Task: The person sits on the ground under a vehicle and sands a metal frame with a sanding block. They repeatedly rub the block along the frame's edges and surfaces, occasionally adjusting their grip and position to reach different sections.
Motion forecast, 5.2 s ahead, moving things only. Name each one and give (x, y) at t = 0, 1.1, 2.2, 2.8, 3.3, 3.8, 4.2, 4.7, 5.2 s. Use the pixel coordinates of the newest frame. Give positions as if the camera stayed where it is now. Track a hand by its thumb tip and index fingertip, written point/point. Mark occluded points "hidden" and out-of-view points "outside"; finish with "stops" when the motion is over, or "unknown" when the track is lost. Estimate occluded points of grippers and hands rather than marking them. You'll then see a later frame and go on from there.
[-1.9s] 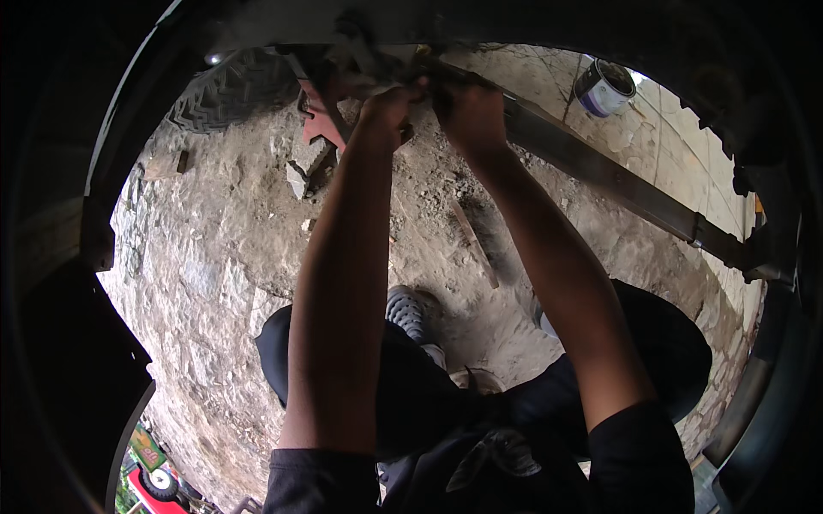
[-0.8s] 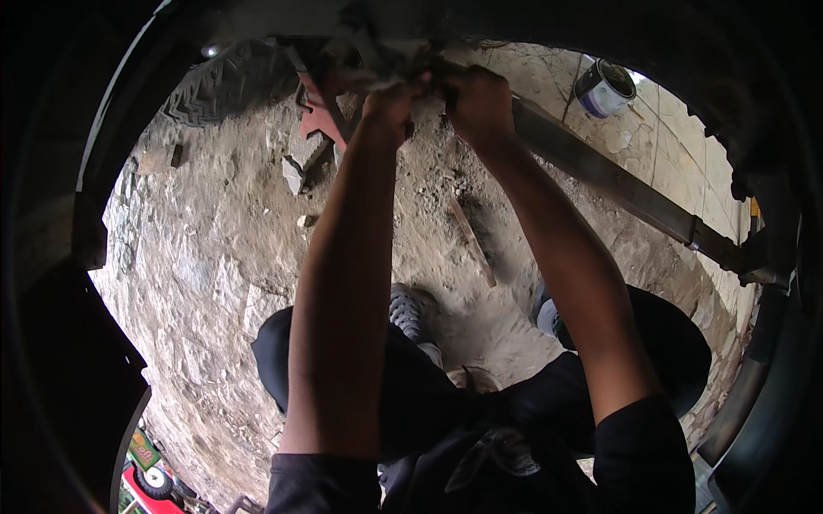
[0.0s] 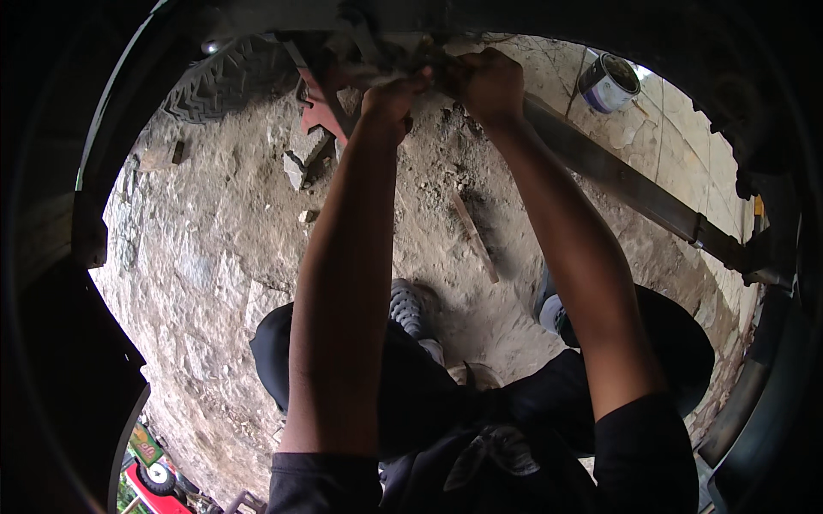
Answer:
small folded sandpaper piece: (449, 69) (450, 80) (452, 58) (452, 60) (451, 73) (446, 79) (447, 92) (454, 61) (456, 93)
left hand: (433, 74)/(420, 88) (424, 76)/(415, 89) (429, 75)/(416, 85) (433, 77)/(403, 89) (424, 69)/(402, 82) (419, 80)/(396, 91) (423, 76)/(405, 91) stops
right hand: (438, 71)/(449, 63) (442, 74)/(448, 67) (448, 52)/(451, 47) (451, 55)/(454, 49) (446, 62)/(448, 57) (441, 73)/(439, 65) (442, 83)/(447, 79) (455, 57)/(456, 55) (448, 81)/(457, 78)

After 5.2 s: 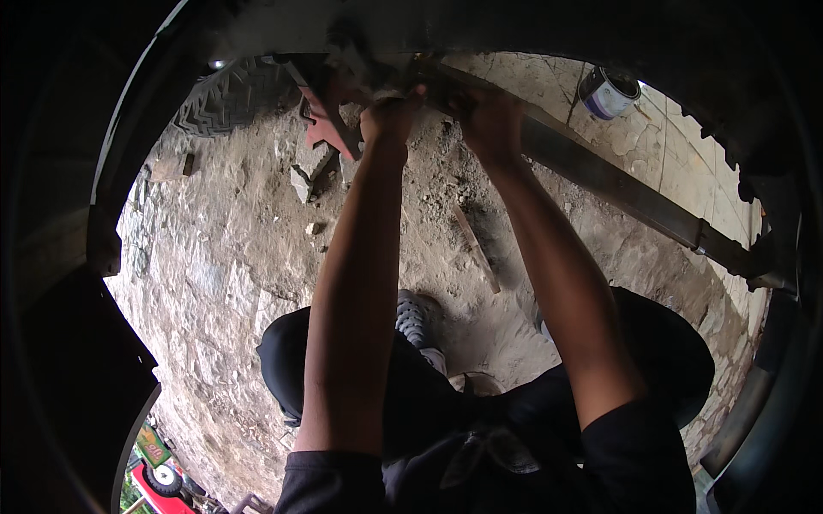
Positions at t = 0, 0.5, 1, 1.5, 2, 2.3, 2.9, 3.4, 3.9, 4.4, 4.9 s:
small folded sandpaper piece: (455, 102) (466, 85) (444, 71) (450, 99) (448, 68) (461, 90) (444, 100) (443, 99) (447, 102) (435, 197) (424, 211)
left hand: (421, 84)/(405, 100) (427, 87)/(406, 97) (414, 82)/(400, 96) (417, 80)/(403, 92) (427, 85)/(412, 87) (430, 84)/(414, 96) (419, 81)/(406, 100) (423, 80)/(405, 91) (428, 80)/(410, 96) (426, 90)/(412, 91) (401, 108)/(394, 126)
right hand: (447, 90)/(456, 86) (459, 81)/(467, 79) (443, 65)/(448, 65) (444, 97)/(452, 89) (452, 68)/(451, 61) (445, 86)/(454, 81) (425, 90)/(432, 84) (441, 86)/(441, 87) (442, 92)/(438, 85) (428, 200)/(430, 195) (415, 207)/(414, 207)

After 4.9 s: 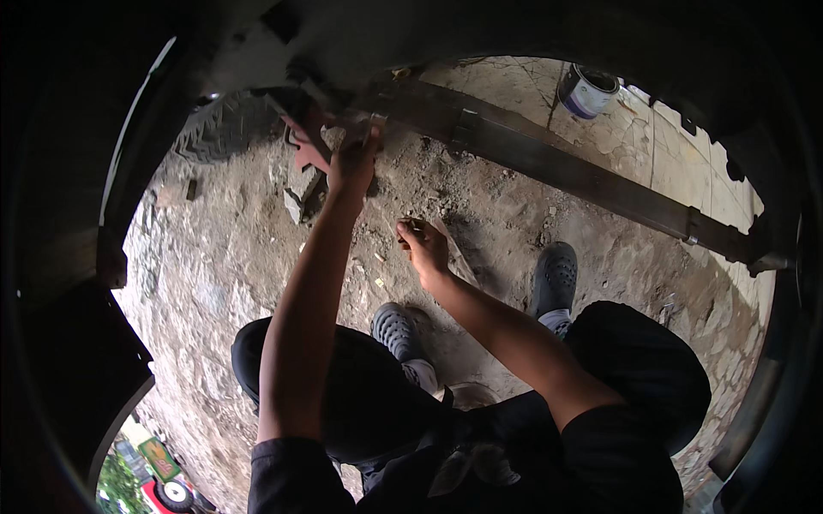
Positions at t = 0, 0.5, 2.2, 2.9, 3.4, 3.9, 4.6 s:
wooden-handled wire brush: (455, 254) (455, 254) (458, 143) (419, 86) (457, 227) (469, 234) (495, 252)
small folded sandpaper piece: (408, 227) (364, 236) (332, 238) (340, 225) (393, 208) (384, 191) (405, 182)
dark sandpaper sheet: (369, 184) (342, 216) (314, 210) (321, 194) (383, 188) (376, 169) (382, 163)
left hand: (376, 131)/(374, 148) (341, 217)/(352, 209) (299, 220)/(319, 203) (303, 204)/(324, 183) (375, 189)/(392, 183) (367, 169)/(383, 160) (364, 171)/(390, 156)
right hand: (398, 223)/(399, 223) (375, 266)/(376, 234) (464, 187)/(474, 137) (409, 111)/(426, 66) (462, 257)/(470, 219) (427, 189)/(456, 136) (426, 176)/(442, 138)

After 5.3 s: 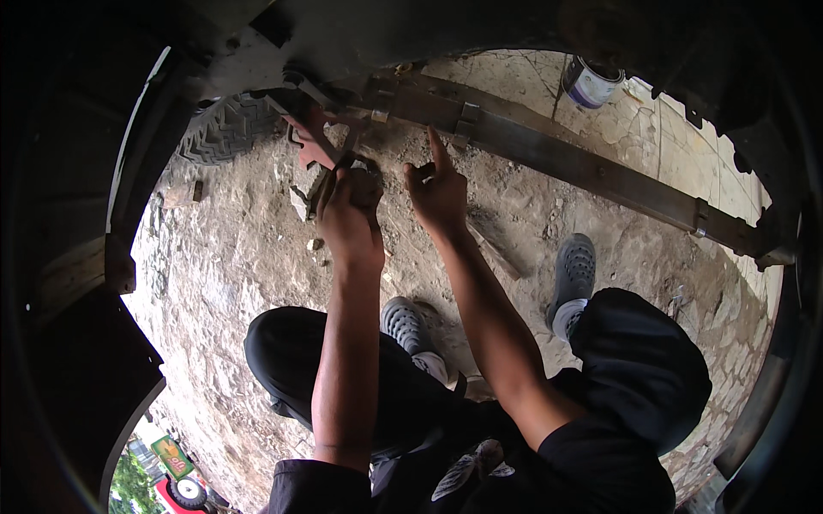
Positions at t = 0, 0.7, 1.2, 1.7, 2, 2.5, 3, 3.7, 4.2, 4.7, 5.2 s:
small folded sandpaper piece: (423, 171) (461, 140) hidden hidden hidden hidden (439, 158) (446, 165) (436, 163) (502, 160) (511, 127)
dark sandpaper sheet: (361, 177) (411, 164) (386, 173) (367, 179) (370, 181) (375, 172) (388, 173) (433, 175) (424, 172) (439, 168) (450, 186)
left hand: (339, 172)/(353, 153) (407, 153)/(403, 141) (377, 164)/(373, 154) (353, 174)/(353, 162) (361, 173)/(360, 163) (357, 170)/(358, 162) (385, 171)/(380, 159) (441, 175)/(439, 157) (431, 171)/(429, 156) (432, 167)/(442, 161) (443, 190)/(451, 179)
right hand: (407, 168)/(430, 128) (475, 139)/(460, 132) (415, 160)/(460, 105) (411, 157)/(455, 105) (409, 159)/(449, 104) (395, 157)/(434, 97) (440, 156)/(428, 151) (454, 176)/(449, 161) (444, 170)/(438, 161) (497, 155)/(500, 150) (497, 128)/(502, 124)

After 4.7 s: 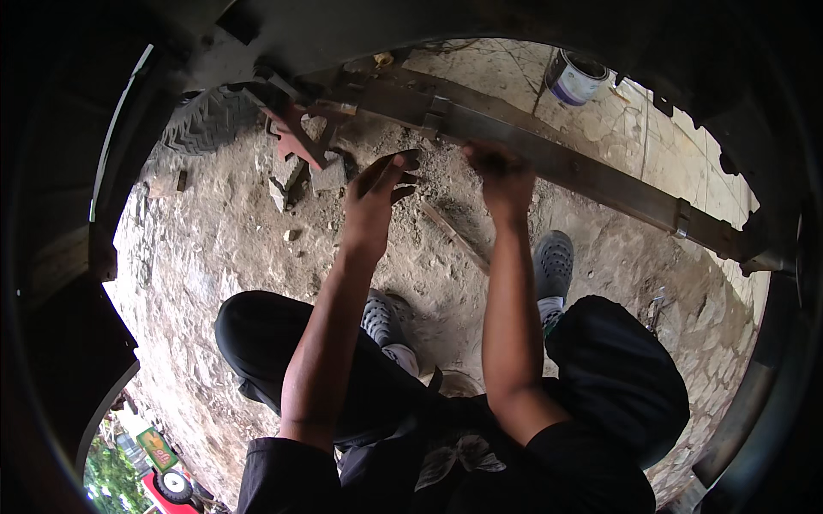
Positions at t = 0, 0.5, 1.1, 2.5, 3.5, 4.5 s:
small folded sandpaper piece: (475, 153) (487, 120) (485, 131) (482, 111) (488, 107) (479, 127)
dark sandpaper sheet: (408, 159) (419, 178) (399, 183) (419, 181) (417, 128) (403, 131)
left hand: (400, 158)/(412, 152) (412, 182)/(421, 171) (396, 185)/(406, 174) (417, 181)/(423, 171) (444, 114)/(437, 149) (446, 121)/(431, 130)
right hand: (469, 147)/(473, 143) (472, 121)/(477, 117) (472, 126)/(479, 127) (475, 108)/(480, 113) (480, 111)/(483, 109) (472, 127)/(478, 123)

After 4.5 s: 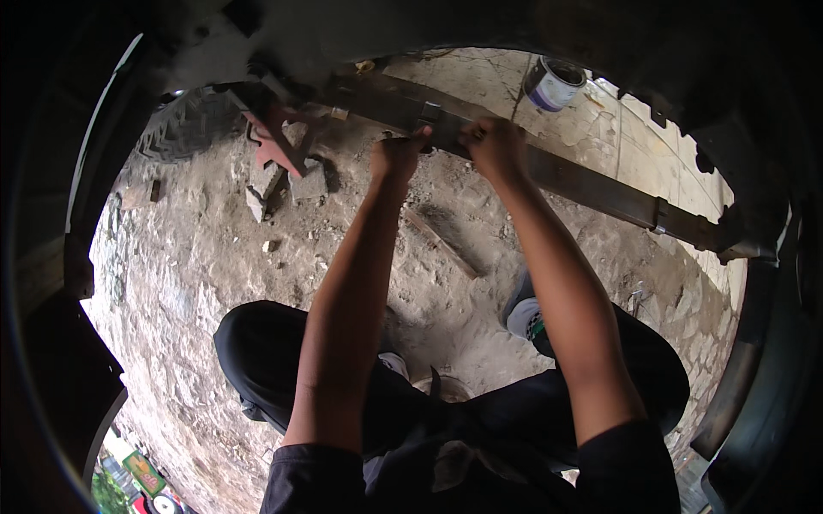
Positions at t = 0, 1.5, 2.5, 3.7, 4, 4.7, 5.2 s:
small folded sandpaper piece: (468, 134) (483, 149) (455, 119) (441, 130) (458, 119) (459, 117) (450, 138)
right hand: (461, 134)/(467, 130) (474, 143)/(480, 142) (452, 115)/(452, 116) (450, 121)/(449, 121) (451, 122)/(454, 117) (454, 118)/(458, 118) (451, 142)/(454, 139)

